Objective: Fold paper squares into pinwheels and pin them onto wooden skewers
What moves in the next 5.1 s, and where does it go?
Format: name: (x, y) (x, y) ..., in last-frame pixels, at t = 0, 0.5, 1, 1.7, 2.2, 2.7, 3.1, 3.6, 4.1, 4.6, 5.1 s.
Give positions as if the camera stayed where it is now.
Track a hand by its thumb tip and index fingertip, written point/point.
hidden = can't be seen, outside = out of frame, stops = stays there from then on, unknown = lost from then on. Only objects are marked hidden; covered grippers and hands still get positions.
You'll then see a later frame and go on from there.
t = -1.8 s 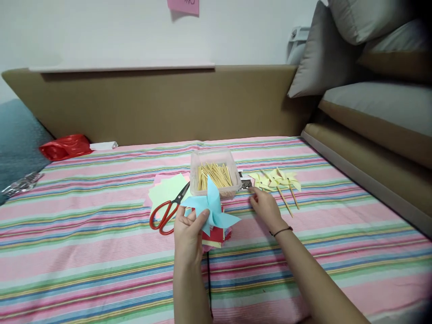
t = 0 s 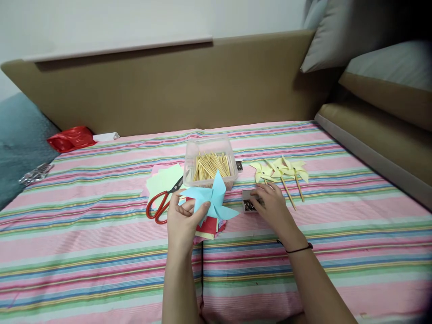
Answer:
light blue paper pinwheel: (213, 201) (232, 206) (227, 203) (227, 202) (232, 203) (240, 217) (234, 216) (231, 211) (241, 212) (235, 209) (236, 209)
metal thumbtack: hidden hidden (262, 192) (262, 190) (251, 195) hidden hidden hidden hidden hidden hidden
left hand: (213, 201)/(194, 194) (231, 206)/(212, 197) (225, 204)/(207, 196) (225, 203)/(207, 195) (232, 204)/(213, 195) (242, 221)/(225, 204) (236, 220)/(222, 203) (231, 209)/(228, 203) (238, 211)/(231, 195) (234, 208)/(231, 197) (236, 207)/(235, 195)
right hand: (254, 197)/(251, 198) (255, 203)/(251, 206) (267, 192)/(266, 196) (263, 190)/(261, 191) (256, 201)/(254, 199) (248, 211)/(251, 208) (249, 217)/(252, 214) (245, 211)/(247, 207) (250, 205)/(251, 203) stops

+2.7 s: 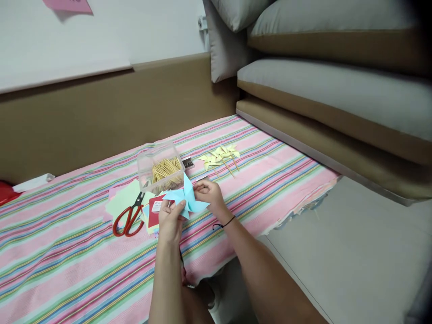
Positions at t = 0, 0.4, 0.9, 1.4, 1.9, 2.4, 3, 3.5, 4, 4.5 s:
light blue paper pinwheel: (187, 199) (180, 199) (179, 197) (186, 195) (181, 195) (182, 194) (181, 188) stops
metal thumbtack: hidden hidden hidden hidden hidden hidden (200, 180) (187, 188) (184, 190) (184, 190)
left hand: (186, 200)/(176, 195) (180, 199)/(172, 195) (176, 195)/(176, 193) (181, 194)/(178, 187) (178, 193)/(179, 189) (179, 192)/(181, 186) (180, 191)/(165, 194) (180, 191)/(163, 194) (183, 189)/(167, 192) (183, 190)/(167, 192)
right hand: (192, 193)/(194, 190) (188, 194)/(191, 192) (190, 194)/(191, 190) (191, 187)/(193, 186) (190, 191)/(190, 186) (191, 189)/(191, 186) (201, 180)/(202, 177) (192, 188)/(190, 189) (191, 190)/(187, 191) (190, 191)/(185, 193)

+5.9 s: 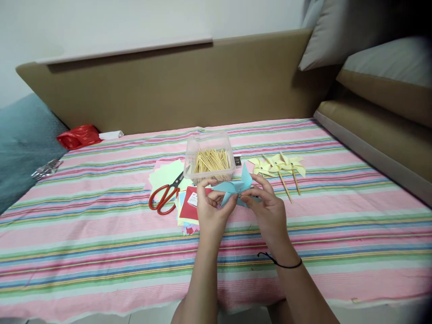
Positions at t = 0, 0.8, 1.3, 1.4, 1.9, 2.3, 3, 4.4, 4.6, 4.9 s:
light blue paper pinwheel: (237, 190) (239, 194) (238, 196) (239, 196) (239, 197) (240, 199) (238, 194) (216, 190) (198, 187) (179, 191)
left hand: (239, 194)/(216, 184) (238, 197)/(219, 186) (237, 198)/(219, 186) (237, 198)/(218, 185) (238, 200)/(219, 185) (238, 200)/(219, 186) (237, 197)/(219, 183) (214, 191)/(197, 184) (195, 189)/(182, 183) (174, 193)/(169, 186)
right hand: (242, 194)/(241, 196) (242, 197)/(261, 170) (239, 198)/(259, 170) (239, 199)/(259, 170) (240, 199)/(259, 171) (242, 198)/(260, 173) (241, 197)/(256, 172) (243, 190)/(248, 179) (239, 183)/(243, 177) (221, 161)/(220, 160)

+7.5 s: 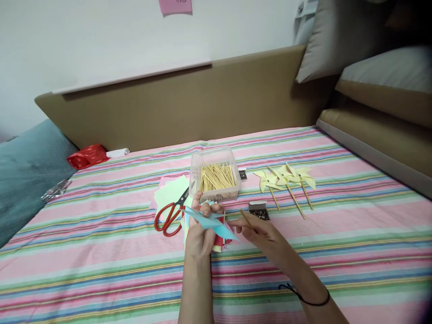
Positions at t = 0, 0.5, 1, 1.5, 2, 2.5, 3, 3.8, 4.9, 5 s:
light blue paper pinwheel: (211, 224) (209, 230) (209, 232) (208, 232) (209, 233) (210, 231) (208, 234) (219, 210) (214, 181) (216, 180)
wooden skewer: (240, 214) (229, 224) (228, 226) (230, 224) (231, 223) (231, 222) (229, 224) (238, 226) (229, 208) (230, 208)
left hand: (206, 215)/(200, 195) (202, 212)/(203, 195) (207, 212)/(204, 197) (203, 212)/(203, 196) (207, 211)/(202, 196) (208, 211)/(202, 198) (201, 209)/(201, 200) (214, 210)/(199, 195) (201, 199)/(194, 196) (210, 201)/(200, 196)
right hand: (241, 226)/(228, 229) (239, 225)/(238, 238) (236, 228)/(233, 235) (238, 229)/(231, 226) (241, 228)/(234, 224) (242, 226)/(234, 222) (240, 228)/(233, 226) (238, 223)/(234, 227) (236, 229)/(233, 223) (237, 228)/(233, 222)

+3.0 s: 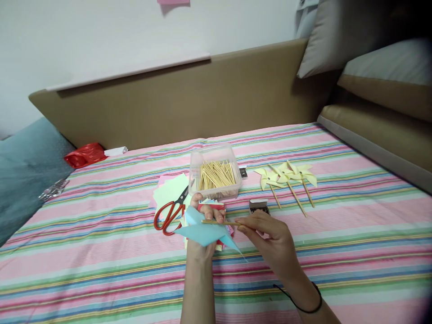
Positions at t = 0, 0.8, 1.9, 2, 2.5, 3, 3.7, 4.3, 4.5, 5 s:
light blue paper pinwheel: (208, 233) (219, 209) (214, 179) (216, 178) (212, 182) (214, 181) (215, 180) (217, 176) (221, 174) (222, 173)
wooden skewer: (230, 223) (239, 225) (229, 206) (230, 206) (228, 211) (228, 210) (229, 211) (230, 206) (233, 204) (233, 202)
metal thumbtack: hidden hidden (214, 179) (216, 178) (212, 182) (214, 181) (215, 180) (217, 176) (221, 174) (222, 173)
left hand: (200, 208)/(201, 198) (215, 208)/(198, 193) (201, 197)/(194, 194) (210, 199)/(200, 194) (223, 201)/(213, 194) (226, 201)/(223, 202) (229, 201)/(226, 202) (226, 200)/(230, 200) (220, 198)/(224, 202) (235, 203)/(233, 204)
right hand: (241, 227)/(234, 224) (239, 222)/(235, 226) (237, 227)/(233, 222) (238, 226)/(234, 220) (234, 230)/(230, 225) (234, 231)/(231, 227) (233, 231)/(231, 228) (236, 227)/(233, 223) (239, 225)/(236, 220) (238, 224)/(235, 219)

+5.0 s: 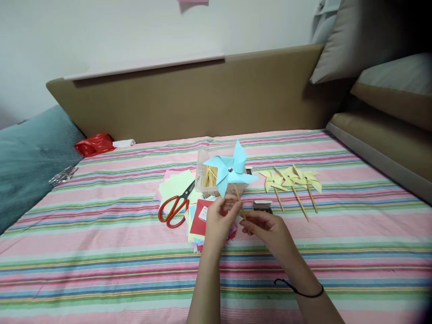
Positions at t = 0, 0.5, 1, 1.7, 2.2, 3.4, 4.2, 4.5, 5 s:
light blue paper pinwheel: (230, 170) (222, 162) (285, 159) (282, 175) stops
wooden skewer: (240, 199) (234, 195) (293, 189) (294, 202) stops
metal thumbtack: (230, 170) (222, 162) (285, 159) (282, 175) stops
red paper square with white label: (202, 219) (202, 219) (202, 219) (202, 219) (202, 219) (215, 220) stops
left hand: (241, 200)/(239, 201) (238, 198)/(236, 195) (232, 196)/(231, 195) (233, 196)/(232, 196) (229, 194)/(228, 195) (219, 223)/(210, 201) stops
right hand: (242, 221)/(239, 216) (241, 223)/(240, 221) (292, 208)/(293, 209) (299, 216)/(301, 217) (301, 215)/(303, 216) (232, 228)/(228, 228) (227, 233)/(221, 234) (226, 232)/(222, 234) (228, 224)/(221, 225)

